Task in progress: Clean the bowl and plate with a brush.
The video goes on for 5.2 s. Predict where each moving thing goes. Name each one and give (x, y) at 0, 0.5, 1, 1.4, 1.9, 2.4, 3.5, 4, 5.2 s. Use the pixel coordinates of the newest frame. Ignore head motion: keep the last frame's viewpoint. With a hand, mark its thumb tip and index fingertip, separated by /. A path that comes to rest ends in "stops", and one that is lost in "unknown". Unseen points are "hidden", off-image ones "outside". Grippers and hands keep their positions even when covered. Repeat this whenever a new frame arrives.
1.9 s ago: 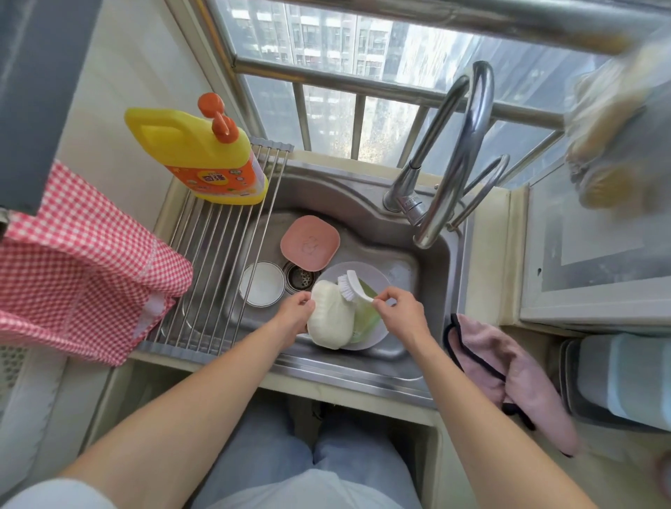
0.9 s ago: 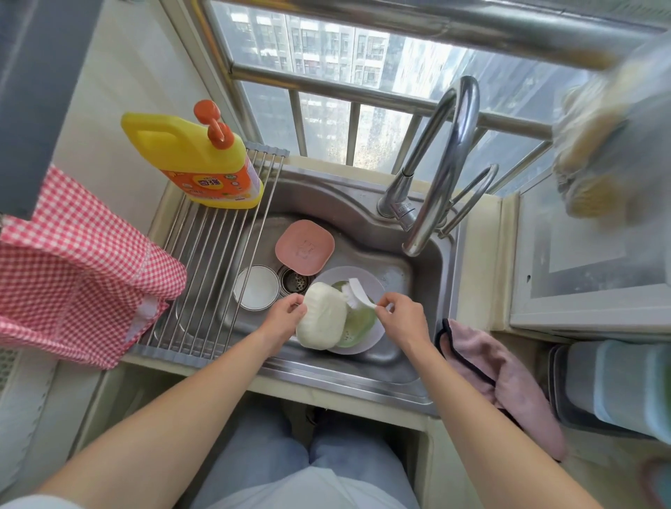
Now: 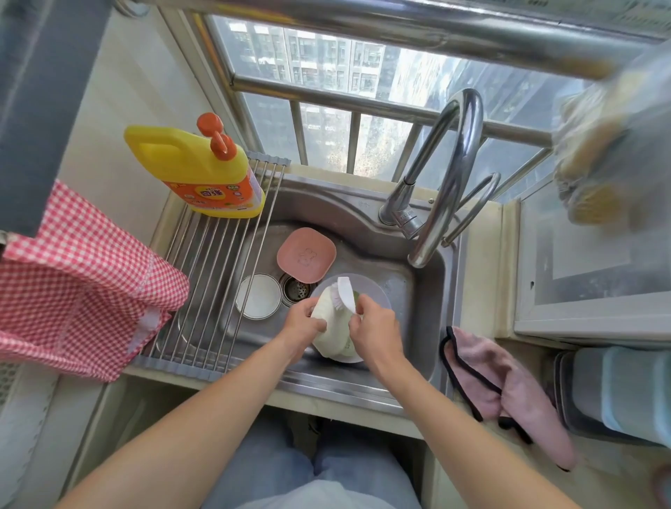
white dish brush: (347, 297) (336, 313) (342, 304) (346, 301) (335, 305) (350, 304) (359, 323) (349, 324) (341, 329)
cream square dish: (331, 321) (329, 335) (331, 330) (333, 330) (328, 331) (333, 327) (338, 325) (338, 320) (322, 322)
left hand: (320, 333)/(332, 304) (329, 334)/(340, 311) (327, 340)/(336, 314) (327, 339)/(336, 317) (326, 331)/(328, 316) (323, 336)/(334, 312) (316, 317)/(323, 314) (317, 326)/(320, 324) (302, 313)/(313, 316)
right hand: (363, 316)/(358, 316) (353, 336)/(350, 336) (360, 323)/(354, 325) (364, 318)/(357, 324) (354, 326)/(350, 329) (367, 328)/(367, 331) (373, 350)/(373, 354) (361, 348)/(361, 352) (357, 354)/(359, 359)

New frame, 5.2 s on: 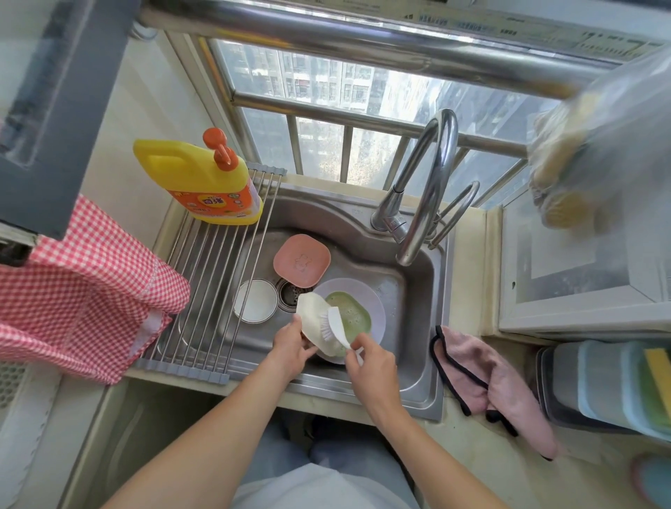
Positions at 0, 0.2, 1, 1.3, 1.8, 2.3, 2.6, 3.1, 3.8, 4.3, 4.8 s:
white dish brush: (337, 329) (334, 324) (350, 327) (340, 322) (330, 318) (345, 313) (349, 314) (341, 305) (335, 311) (354, 311) (355, 310)
cream square dish: (318, 323) (318, 330) (317, 336) (316, 331) (301, 317) (307, 312) (308, 313) (308, 301) (304, 308) (321, 330) (309, 287)
left hand: (299, 316)/(309, 318) (325, 332)/(315, 319) (313, 340)/(305, 328) (310, 322)/(308, 318) (291, 307)/(287, 310) (281, 303)/(285, 311) (281, 302)/(286, 310) (300, 309)/(306, 309) (280, 312)/(289, 311) (299, 315)/(310, 324) (297, 286)/(301, 292)
right hand: (352, 353)/(354, 356) (347, 347)/(347, 352) (362, 342)/(357, 346) (357, 344)/(356, 347) (350, 339)/(349, 341) (359, 334)/(358, 339) (364, 334)/(363, 340) (359, 331)/(358, 335) (352, 334)/(353, 338) (367, 328)/(365, 332) (370, 332)/(370, 335)

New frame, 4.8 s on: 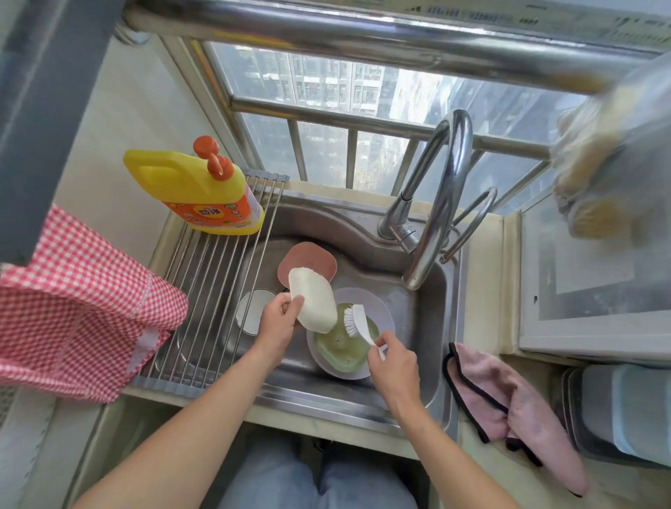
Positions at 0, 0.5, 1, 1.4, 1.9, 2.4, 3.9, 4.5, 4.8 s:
white dish brush: (361, 325) (355, 337) (355, 332) (365, 340) (364, 345) (356, 347) (356, 353) (347, 333) (352, 348)
cream square dish: (312, 299) (307, 268) stops
left hand: (299, 299)/(303, 305) (303, 289)/(309, 293) (322, 309)/(322, 306) (316, 341)/(311, 336) (313, 339)/(312, 335) (307, 336)/(318, 337) (310, 338)/(322, 339) (308, 336)/(321, 339) (313, 328)/(326, 320)
right hand: (377, 349)/(377, 353) (366, 363)/(367, 365) (365, 358)/(364, 358) (374, 363)/(375, 366) (378, 366)/(379, 365) (379, 366)/(368, 360) (380, 370)/(368, 360) (375, 358)/(361, 343) (377, 360)/(366, 351)

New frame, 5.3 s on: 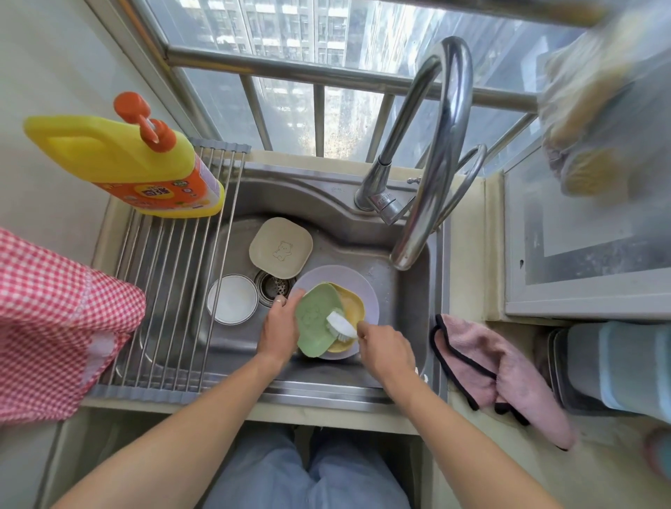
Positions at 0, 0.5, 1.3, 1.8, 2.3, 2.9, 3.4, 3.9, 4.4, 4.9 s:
white dish brush: (344, 326) (338, 310) (319, 332) (346, 320) (326, 338) (334, 332) (346, 315) (335, 334) (345, 320) (331, 337)
left hand: (285, 317)/(302, 293) (288, 325)/(290, 320) (288, 325)/(296, 323) (289, 322)/(298, 313) (290, 327)/(298, 315) (299, 305)/(319, 275) (288, 309)/(302, 300) (294, 312)/(304, 296) (296, 309)/(307, 304) (288, 316)/(303, 304)
right hand: (370, 341)/(363, 339) (362, 334)/(354, 331) (344, 343)/(344, 342) (376, 340)/(364, 332) (358, 351)/(350, 349) (367, 348)/(351, 336) (372, 336)/(360, 322) (368, 348)/(353, 339) (376, 340)/(360, 327) (367, 348)/(351, 340)

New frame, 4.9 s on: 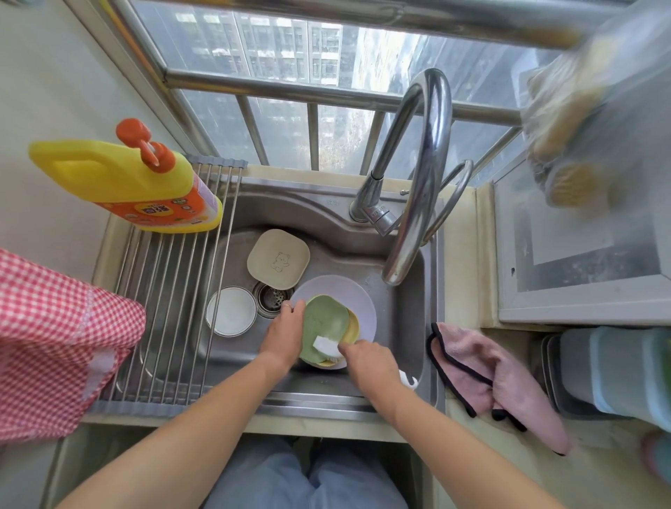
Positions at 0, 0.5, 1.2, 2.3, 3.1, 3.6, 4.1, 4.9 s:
white dish brush: (329, 347) (337, 345) (341, 328) (318, 304) (325, 302) (312, 313) (314, 316) (322, 323)
green square dish: (324, 329) (323, 327) (305, 341) (311, 339) (309, 340) (310, 345) (319, 338) (322, 334)
left hand: (287, 327)/(301, 315) (284, 330)/(288, 331) (280, 318)/(286, 331) (287, 318)/(288, 331) (284, 318)/(291, 327) (289, 319)/(298, 325) (295, 316)/(304, 315) (310, 322)/(310, 315)
right hand: (365, 357)/(350, 349) (366, 352)/(359, 347) (366, 342)/(360, 338) (346, 312)/(341, 314) (347, 316)/(343, 316) (334, 332)/(333, 331) (338, 337)/(339, 336) (343, 347)/(345, 350)

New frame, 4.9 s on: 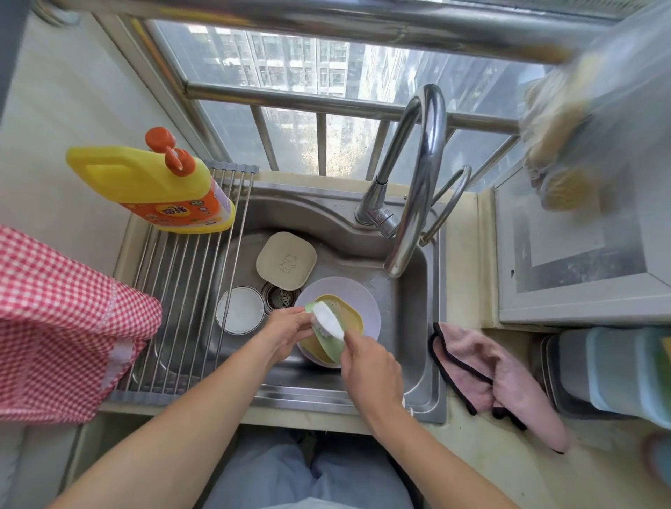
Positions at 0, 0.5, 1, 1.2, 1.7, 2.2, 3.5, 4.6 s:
white dish brush: (328, 320) (329, 324) (339, 350) (336, 324) (350, 324) (345, 331) (364, 325) (346, 328)
green square dish: (327, 332) (329, 326) (332, 322) (332, 326) (326, 329) (321, 333) (323, 322) (310, 330)
left hand: (316, 320)/(316, 313) (313, 319)/(314, 314) (315, 322)/(317, 315) (316, 324)/(317, 318) (306, 329)/(309, 321) (307, 322)/(309, 318) (301, 317)/(309, 319) (317, 362)/(294, 339)
right hand: (347, 343)/(350, 346) (348, 364)/(351, 355) (359, 401)/(361, 383) (355, 352)/(359, 354) (367, 346)/(368, 350) (363, 352)/(361, 353) (376, 352)/(376, 355) (362, 350)/(359, 348)

